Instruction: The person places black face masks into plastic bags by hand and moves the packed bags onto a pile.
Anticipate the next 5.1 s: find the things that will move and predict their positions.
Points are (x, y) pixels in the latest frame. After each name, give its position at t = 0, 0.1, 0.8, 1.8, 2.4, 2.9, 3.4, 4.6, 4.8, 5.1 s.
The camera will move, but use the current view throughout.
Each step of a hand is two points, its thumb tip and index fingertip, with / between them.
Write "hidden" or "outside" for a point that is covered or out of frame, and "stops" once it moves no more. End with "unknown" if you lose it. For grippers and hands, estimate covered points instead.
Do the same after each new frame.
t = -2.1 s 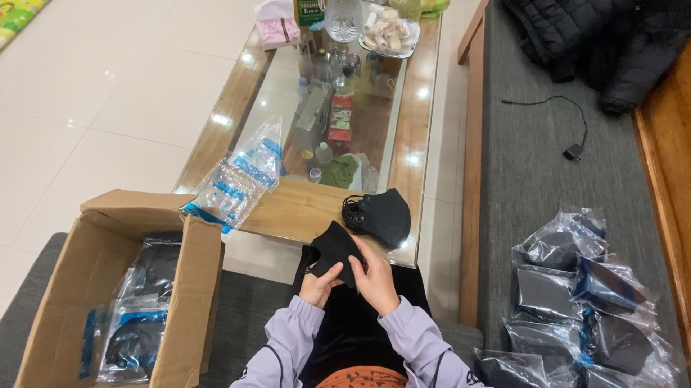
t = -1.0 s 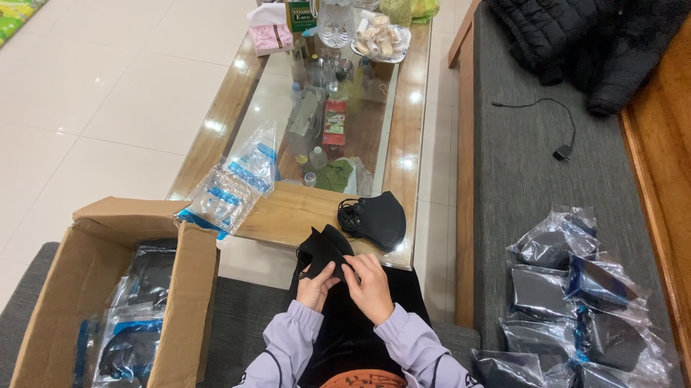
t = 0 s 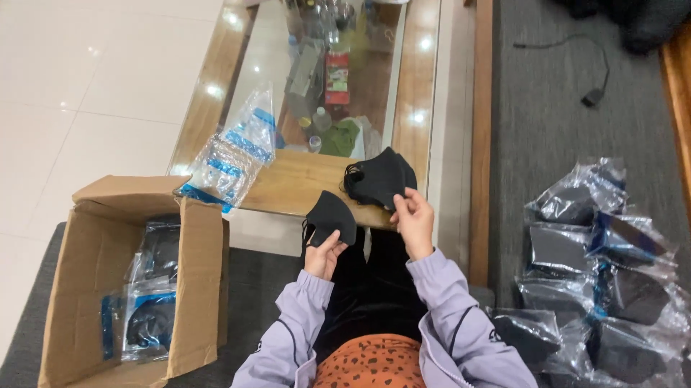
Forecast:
stack of black face masks: (385, 181) (385, 181) (385, 181) (385, 181) (385, 181) (385, 181) (385, 181) (378, 189) (371, 193) (376, 199)
black face mask: (330, 219) (331, 220) (332, 219) (335, 220) (334, 220) (337, 226) (386, 180) hidden hidden hidden
left hand: (337, 230)/(334, 225) (338, 232)/(335, 226) (339, 234)/(332, 224) (344, 238)/(340, 234) (342, 235)/(338, 232) (345, 235)/(346, 239) (344, 235)/(342, 227) (344, 213)/(340, 201) (358, 201)/(345, 161) (366, 209)/(368, 181)
right hand: (398, 197)/(397, 191) (402, 197)/(404, 191) (385, 195)/(391, 171) (381, 207)/(384, 181) (355, 236)/(362, 213) (358, 229)/(357, 225) (405, 195)/(409, 190) (382, 202)/(399, 187) (375, 208)/(389, 185) (374, 212)/(382, 190)

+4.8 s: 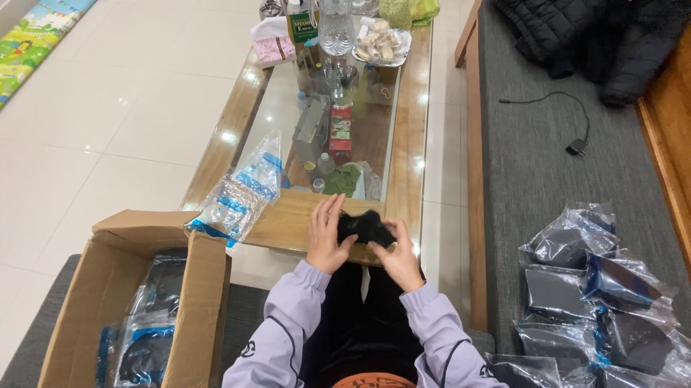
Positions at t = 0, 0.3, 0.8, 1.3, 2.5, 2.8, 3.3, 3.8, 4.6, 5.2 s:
stack of black face masks: (366, 228) (371, 234) (366, 235) (365, 234) (369, 235) (369, 237) (359, 250) (356, 255) (360, 248) (362, 252)
left hand: (355, 236)/(343, 198) (362, 244)/(364, 218) (359, 247)/(366, 211) (357, 247)/(368, 217) (357, 247)/(373, 217) (359, 248)/(371, 215) (354, 237)/(328, 217) (342, 235)/(342, 223) (269, 216)/(242, 204) (235, 210)/(235, 209)
right hand: (371, 243)/(384, 221) (370, 248)/(377, 227) (367, 246)/(375, 224) (376, 245)/(377, 225) (379, 248)/(380, 228) (379, 247)/(380, 230) (364, 256)/(365, 237) (351, 255)/(373, 230) (364, 253)/(370, 239) (364, 257)/(371, 240)

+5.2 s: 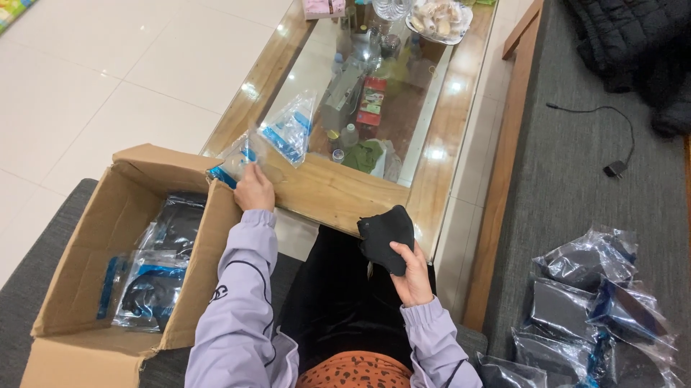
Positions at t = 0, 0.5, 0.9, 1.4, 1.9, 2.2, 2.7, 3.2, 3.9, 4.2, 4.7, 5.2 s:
stack of black face masks: (388, 237) (416, 230) (420, 227) (402, 226) (406, 226) (407, 226) (398, 239) (394, 243) (398, 237) (394, 232) (394, 227) (375, 243)
clear plastic bag with blue stripes: (240, 161) (355, 199) (356, 201) (354, 190) (386, 191) (393, 198) (389, 204) (376, 209) (381, 212) (378, 208) (396, 224) (378, 242)
left hand: (259, 167)/(258, 166) (362, 229)/(360, 215) (378, 220)/(373, 212) (368, 212)/(367, 211) (384, 223)/(385, 222) (395, 232)/(398, 228) (376, 229)/(332, 194) (377, 236)/(367, 214) (385, 246)/(377, 225) (382, 237)/(374, 216) (405, 274)/(404, 251) (367, 243)/(361, 222)
right hand: (389, 243)/(397, 226) (416, 234)/(427, 221) (418, 232)/(429, 218) (399, 231)/(409, 215) (397, 231)/(406, 213) (398, 232)/(408, 215) (400, 232)/(402, 223) (397, 246)/(403, 224) (406, 238)/(425, 223) (406, 243)/(419, 219) (412, 240)/(426, 218) (425, 241)/(428, 228)

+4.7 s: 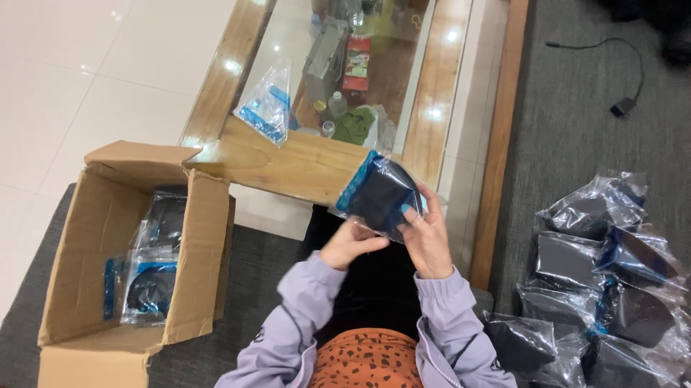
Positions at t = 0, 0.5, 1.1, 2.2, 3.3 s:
stack of black face masks: (383, 197) (365, 215) (381, 189) (393, 192) (544, 260)
clear plastic bag with blue stripes: (380, 195) (365, 214) (378, 187) (392, 190) (547, 257)
left hand: (399, 244)/(397, 220) (359, 216)/(352, 195) (366, 206)/(352, 154) (371, 194)/(375, 177) (346, 217)/(345, 207)
right hand: (403, 208)/(417, 184) (416, 209)/(417, 195) (384, 206)/(405, 165) (389, 205)/(409, 170) (544, 257)/(572, 269)

